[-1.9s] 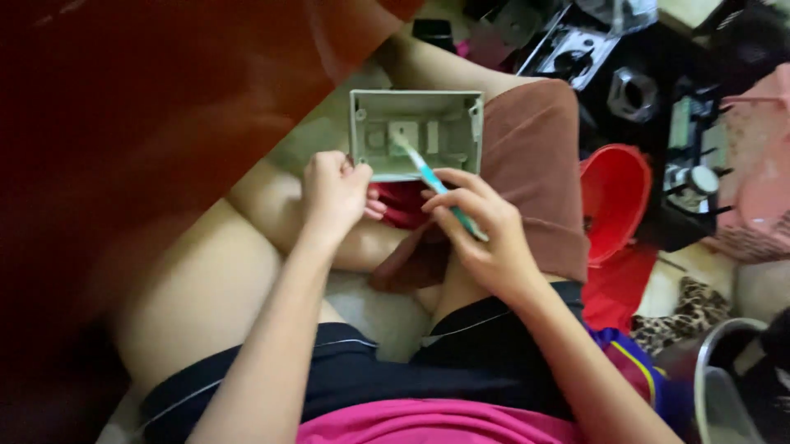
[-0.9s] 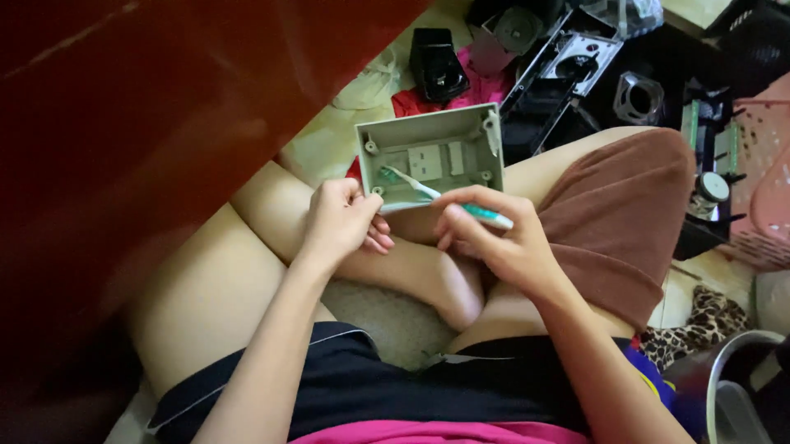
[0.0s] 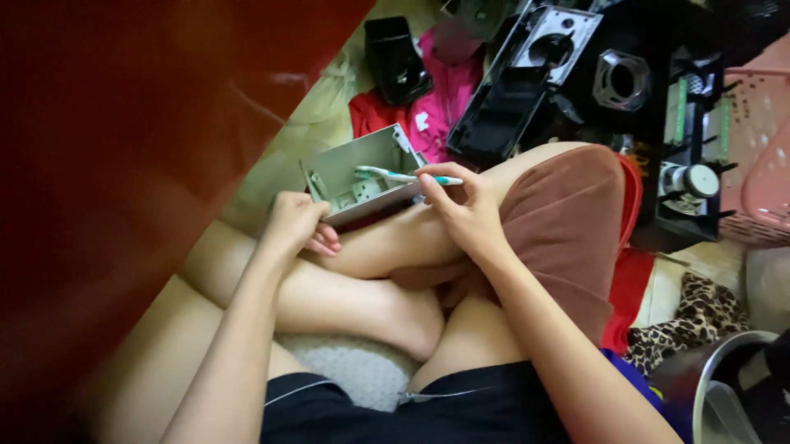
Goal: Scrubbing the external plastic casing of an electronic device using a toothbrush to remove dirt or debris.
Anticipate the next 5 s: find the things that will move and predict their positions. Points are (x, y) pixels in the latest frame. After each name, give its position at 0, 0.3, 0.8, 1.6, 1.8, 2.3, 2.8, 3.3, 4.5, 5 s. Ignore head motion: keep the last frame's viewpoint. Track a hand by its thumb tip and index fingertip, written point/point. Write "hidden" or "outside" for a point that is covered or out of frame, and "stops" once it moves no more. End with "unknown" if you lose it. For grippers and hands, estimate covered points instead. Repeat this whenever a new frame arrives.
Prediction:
grey plastic speaker casing: (364, 176) (427, 143) (522, 155) (477, 152) (478, 147) (488, 137) (479, 147) (479, 134) (465, 147) (463, 152)
white and teal toothbrush: (407, 178) (482, 155) (554, 155) (531, 138) (534, 137) (546, 138) (531, 141) (529, 135) (529, 136) (520, 141)
left hand: (324, 213)/(326, 219) (372, 171)/(370, 179) (471, 123)/(457, 138) (428, 93)/(416, 99) (425, 85)/(408, 92) (446, 71)/(431, 81) (437, 80)/(417, 90) (437, 63)/(418, 72) (431, 80)/(412, 87) (432, 77)/(412, 84)
right hand: (425, 182)/(418, 174) (505, 154)/(496, 145) (565, 152)/(560, 150) (549, 146)/(538, 135) (552, 156)/(546, 138) (556, 156)/(552, 139) (544, 159)/(538, 144) (546, 157)/(538, 141) (551, 155)/(544, 138) (542, 164)/(530, 147)

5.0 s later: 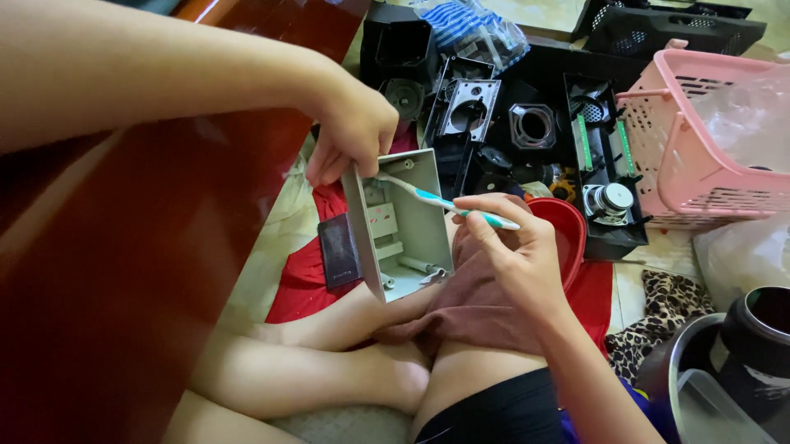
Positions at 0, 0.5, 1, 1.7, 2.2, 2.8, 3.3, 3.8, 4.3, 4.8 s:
grey plastic speaker casing: (397, 226) (404, 223) (397, 270) (400, 324) (390, 311) (387, 315) stops
white and teal toothbrush: (447, 205) (446, 217) (433, 240) (414, 270) (407, 252) (419, 250) (418, 246) (433, 257) stops
left hand: (351, 166)/(334, 177) (359, 171)/(342, 179) (350, 216)/(342, 213) (332, 313)/(326, 319) (335, 281)/(311, 285) (339, 288)/(332, 285) stops
right hand: (472, 223)/(458, 208) (468, 228)/(455, 219) (446, 239)/(441, 232) (429, 241)/(427, 246) (435, 219)/(425, 230) (452, 211)/(440, 230) (462, 205)/(440, 224) (467, 202)/(446, 228) (469, 202)/(447, 231) (470, 200)/(459, 238)

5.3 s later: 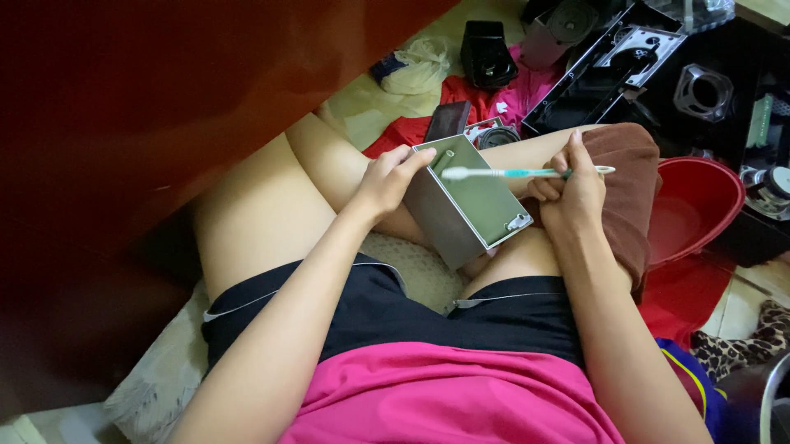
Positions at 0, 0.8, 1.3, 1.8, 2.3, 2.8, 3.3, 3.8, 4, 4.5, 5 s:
grey plastic speaker casing: (467, 202) (454, 220) (417, 250) (433, 259) (443, 245) (428, 226) (419, 197) (411, 182) (410, 180) (410, 180) (448, 255)
white and teal toothbrush: (527, 173) (533, 192) (504, 203) (504, 190) (509, 200) (470, 209) (402, 177) (393, 159) (394, 156) (393, 160) (444, 225)
brown towel: (623, 197) (623, 197) (623, 197) (623, 197) (623, 197) (623, 197) (633, 193) (638, 205) (644, 208) (570, 274) (575, 250)
left hand: (440, 149)/(428, 166) (428, 173)/(428, 153) (378, 167)/(378, 180) (408, 194)/(341, 169) (430, 185)/(422, 187) (391, 162)/(402, 172) (369, 146)/(387, 150) (354, 133)/(362, 145) (352, 132)/(355, 146) (353, 132)/(357, 148) (435, 188)/(432, 187)
right hand: (586, 127)/(565, 169) (581, 102)/(559, 171) (575, 139)/(555, 173) (560, 139)/(543, 172) (551, 139)/(535, 162) (542, 202)/(549, 199) (577, 226)/(573, 228) (577, 244)/(583, 245) (602, 232)/(591, 232) (546, 242)/(530, 207) (544, 159)/(524, 147)

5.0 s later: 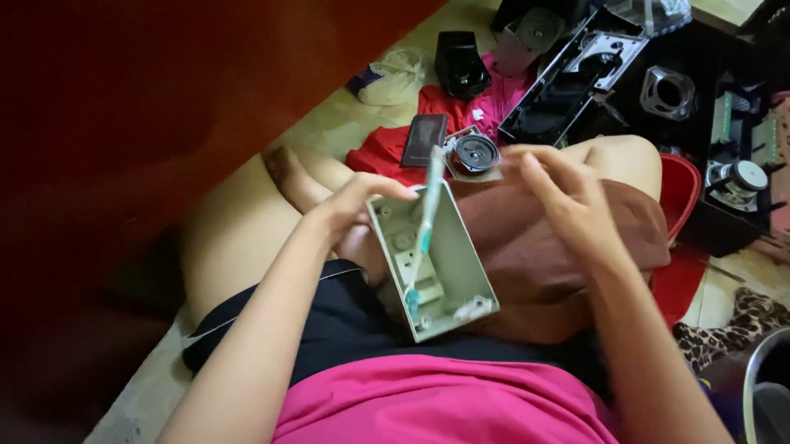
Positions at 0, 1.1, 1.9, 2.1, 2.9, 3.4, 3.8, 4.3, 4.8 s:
white and teal toothbrush: (425, 232) (482, 180) (447, 240) (440, 244) (434, 236) (440, 227) (429, 238) (431, 257) (444, 245)
brown towel: (549, 253) (572, 259) stops
left hand: (414, 196)/(411, 194) (415, 178)/(423, 204) (417, 188)/(420, 200) (417, 190)/(419, 199) (420, 194)/(417, 202) (415, 188)/(414, 201) stops
right hand: (516, 164)/(497, 153) (537, 131)/(521, 148) (459, 175)/(470, 265) (447, 186)/(459, 267) (434, 164)/(442, 247) (435, 159)/(454, 249) (412, 186)/(439, 260) (392, 212)/(432, 290) (404, 196)/(441, 273)

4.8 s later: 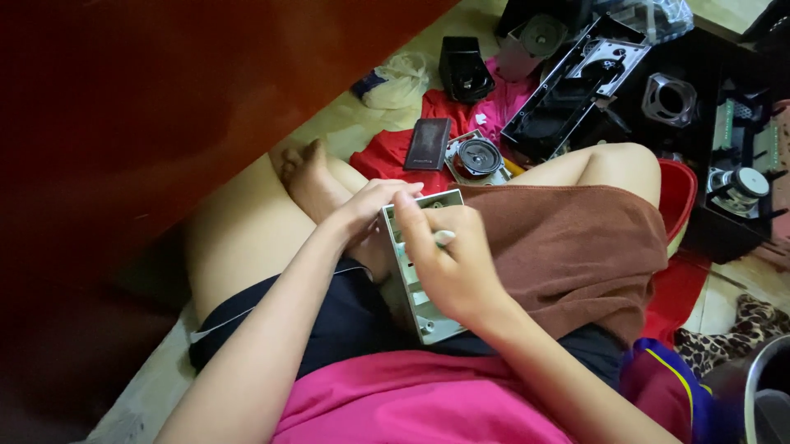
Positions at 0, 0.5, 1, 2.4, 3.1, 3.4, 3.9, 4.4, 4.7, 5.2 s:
grey plastic speaker casing: (426, 269) (424, 268) (422, 271) (433, 268) (430, 271) (432, 252) (483, 174) (456, 159) (438, 138) (438, 134)
white and teal toothbrush: (439, 238) (429, 239) (427, 249) (463, 231) (449, 233) (455, 216) (536, 170) (539, 150) (521, 140) (526, 136)
left hand: (414, 188)/(412, 201) (412, 190)/(412, 202) (413, 186)/(415, 198) (415, 186)/(416, 195) (425, 232)/(406, 226) (434, 176)/(416, 219) (522, 99)/(492, 142) (489, 124)/(460, 143) (473, 96)/(455, 115) (471, 90)/(442, 113)
right hand: (400, 190)/(436, 266) (402, 187)/(437, 272) (386, 215)/(427, 282) (489, 172)/(453, 215) (461, 175)/(450, 200) (471, 162)/(449, 174) (576, 135)/(567, 156) (568, 131)/(557, 147) (562, 130)/(547, 141) (569, 125)/(550, 133)

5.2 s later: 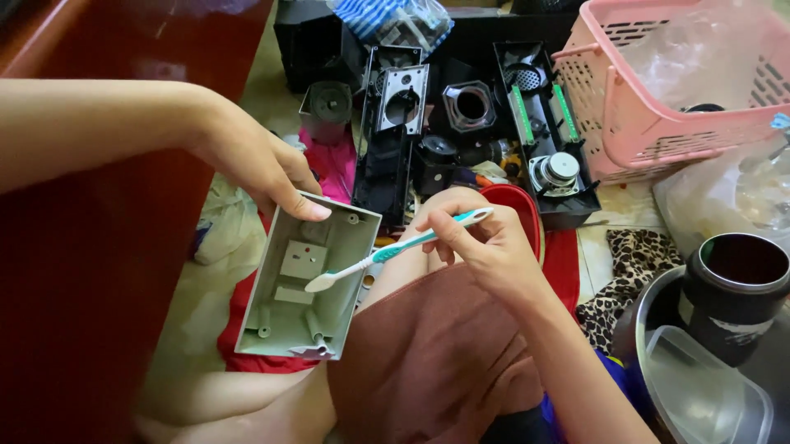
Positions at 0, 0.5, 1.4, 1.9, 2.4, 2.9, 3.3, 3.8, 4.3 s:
grey plastic speaker casing: (309, 276) (307, 278) (322, 270) (314, 263) (332, 254) (325, 237) (335, 257) (324, 238) (294, 258)
white and teal toothbrush: (399, 248) (392, 255) (399, 251) (397, 250) (416, 231) (415, 233) (416, 217) (392, 221) (363, 231)
left hand: (317, 219)/(301, 242) (325, 221)/(311, 239) (330, 214)/(308, 234) (325, 202)/(316, 217) (346, 202)/(337, 215) (336, 174)/(322, 202) (349, 199)/(332, 220) (334, 174)/(320, 200) (295, 194)/(276, 211)
right hand: (434, 219)/(421, 232) (424, 225)/(413, 239) (430, 224)/(419, 234) (437, 213)/(420, 228) (454, 201)/(436, 217) (456, 202)/(441, 217) (449, 198)/(436, 206) (423, 209)/(413, 209) (392, 225)/(383, 219)

